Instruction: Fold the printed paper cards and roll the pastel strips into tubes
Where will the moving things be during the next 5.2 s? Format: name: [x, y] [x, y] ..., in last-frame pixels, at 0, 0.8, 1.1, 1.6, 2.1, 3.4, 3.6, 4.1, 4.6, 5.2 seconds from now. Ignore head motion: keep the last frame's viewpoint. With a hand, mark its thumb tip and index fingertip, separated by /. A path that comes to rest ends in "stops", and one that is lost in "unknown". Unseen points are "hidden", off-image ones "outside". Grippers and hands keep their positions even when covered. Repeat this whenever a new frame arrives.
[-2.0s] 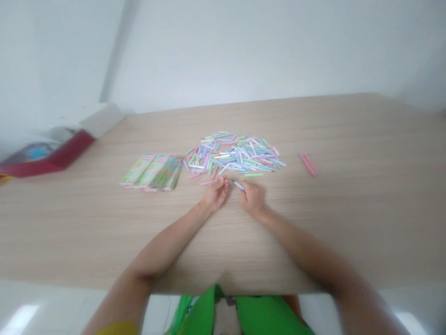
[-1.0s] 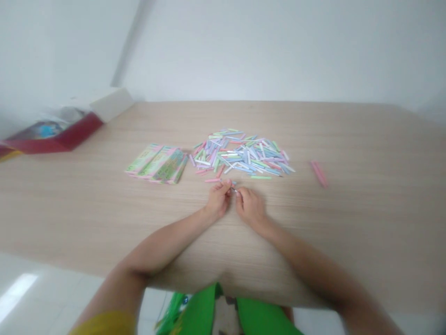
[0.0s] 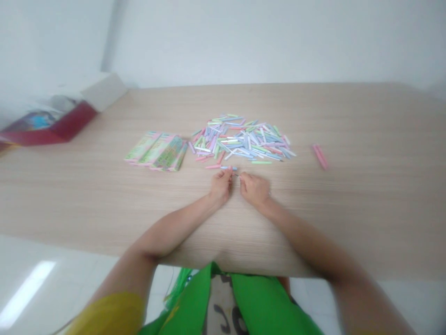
pastel blue pen body with white tip: [238, 176] [242, 177] [244, 178] [250, 182] [246, 186] [248, 174] [254, 175] [275, 171] [266, 170] [251, 173]
left hand: [234, 163]/[233, 174] [244, 173]/[238, 164] [246, 175]/[241, 165] [250, 180]/[243, 179] [245, 185]/[251, 177] [246, 182]/[251, 184] [250, 184]/[253, 190] [233, 170]/[234, 160] [235, 170]/[234, 168] [236, 169]/[235, 174]
right hand: [241, 178]/[241, 180] [245, 176]/[244, 174] [250, 177]/[245, 171] [263, 170]/[259, 164] [250, 173]/[249, 169] [253, 175]/[245, 179] [256, 177]/[246, 176] [275, 173]/[264, 175] [265, 172]/[262, 176] [257, 174]/[255, 177]

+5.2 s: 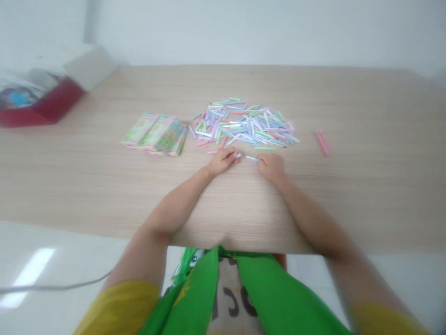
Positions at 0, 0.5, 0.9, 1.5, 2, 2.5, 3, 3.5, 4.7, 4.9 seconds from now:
pastel blue pen body with white tip: [254, 159] [247, 166] [249, 166] [246, 169] [246, 167] [249, 168] [248, 169] [246, 169] [249, 166] [246, 170]
pastel blue tube cap: [237, 155] [240, 164] [243, 163] [243, 168] [243, 167] [246, 168] [244, 168] [243, 168] [246, 165] [243, 168]
left hand: [240, 154]/[238, 160] [242, 168]/[243, 165] [242, 166]/[243, 160] [241, 169]/[247, 166] [241, 165]/[246, 154] [236, 169]/[239, 170] [241, 170]/[241, 165] [236, 167]/[236, 165] [237, 163]/[234, 167] [235, 164]/[235, 162]
right hand: [260, 160]/[257, 164] [249, 167]/[251, 167] [251, 167]/[250, 168] [250, 168]/[248, 171] [250, 168]/[249, 171] [250, 169]/[250, 171] [249, 169]/[250, 171] [248, 170]/[250, 172] [250, 169]/[251, 165] [246, 171]/[247, 162]

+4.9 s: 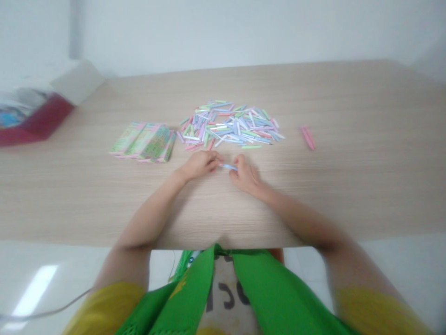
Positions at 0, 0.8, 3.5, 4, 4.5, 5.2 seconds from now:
pastel blue tube cap: [226, 167] [226, 167] [225, 159] [225, 159] [222, 156] [218, 151]
left hand: [222, 164]/[222, 162] [219, 165]/[227, 165] [232, 165]/[235, 157] [228, 163]/[232, 168] [227, 163]/[232, 165] [223, 157]/[228, 160]
right hand: [234, 169]/[235, 161] [229, 162]/[230, 173] [227, 167]/[228, 168] [221, 171]/[219, 171] [222, 173]/[225, 177] [232, 156]/[225, 167]

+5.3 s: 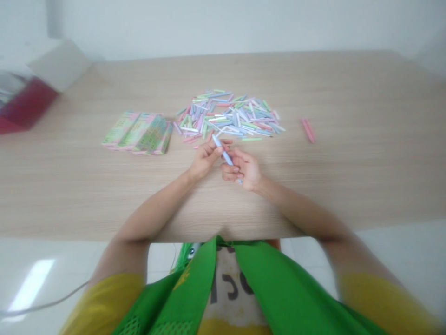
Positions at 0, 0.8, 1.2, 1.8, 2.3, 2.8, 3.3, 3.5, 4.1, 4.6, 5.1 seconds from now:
pastel blue pen body with white tip: [229, 161] [225, 159] [227, 159] [232, 161] [233, 167] [234, 169] [234, 170] [235, 168] [233, 165] [223, 161] [227, 162]
pastel blue tube cap: [217, 142] [210, 144] [214, 142] [221, 146] [223, 154] [224, 157] [229, 156] [228, 155] [220, 147] [208, 137] [206, 142]
left hand: [223, 149]/[228, 152] [218, 144]/[222, 149] [221, 143]/[226, 149] [229, 154]/[233, 156] [231, 163]/[232, 159] [230, 172]/[234, 157] [233, 164]/[243, 158] [236, 171]/[245, 154] [230, 155]/[230, 153] [216, 140]/[219, 140] [210, 141]/[213, 147]
right hand: [232, 149]/[226, 159] [230, 155]/[225, 168] [222, 162]/[228, 168] [223, 164]/[234, 174] [224, 169]/[221, 169] [225, 170]/[223, 176] [227, 170]/[229, 180] [226, 168]/[221, 171] [227, 163]/[224, 158] [223, 165]/[218, 168] [227, 164]/[224, 172]

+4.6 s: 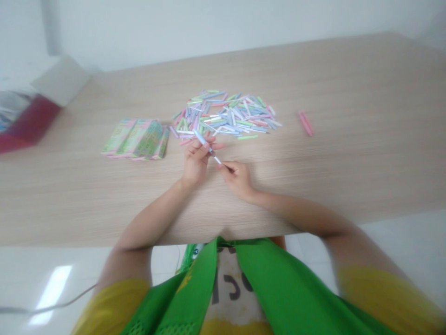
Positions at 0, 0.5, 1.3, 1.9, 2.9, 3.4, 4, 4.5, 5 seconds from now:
pastel blue pen body with white tip: [219, 162] [223, 162] [227, 156] [220, 167] [227, 166] stops
pastel blue tube cap: [201, 139] [200, 144] [205, 152] [207, 157] [215, 156] [218, 154] [215, 156] [222, 151] [221, 151]
left hand: [210, 142]/[213, 141] [205, 143]/[207, 149] unknown
right hand: [219, 165]/[215, 169] [223, 164]/[221, 172] [227, 159]/[227, 167] [222, 168]/[223, 174] [231, 162]/[224, 170] [231, 162]/[223, 163] [233, 161]/[227, 163] [235, 162]/[229, 160] [230, 162]/[226, 160]

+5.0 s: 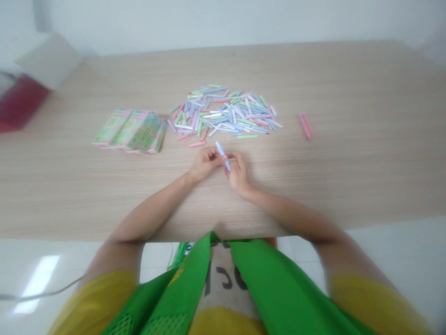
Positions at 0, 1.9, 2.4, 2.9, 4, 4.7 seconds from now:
pastel blue pen body with white tip: [228, 165] [223, 163] [219, 162] [224, 163] [228, 179] [231, 170]
pastel blue tube cap: [220, 149] [209, 142] [218, 155] [218, 153] [238, 155] [241, 160]
left hand: [229, 158]/[228, 158] [217, 149]/[219, 153] [224, 163]/[224, 162] [224, 158]/[224, 158] [239, 167]/[237, 166] [232, 179]/[241, 164]

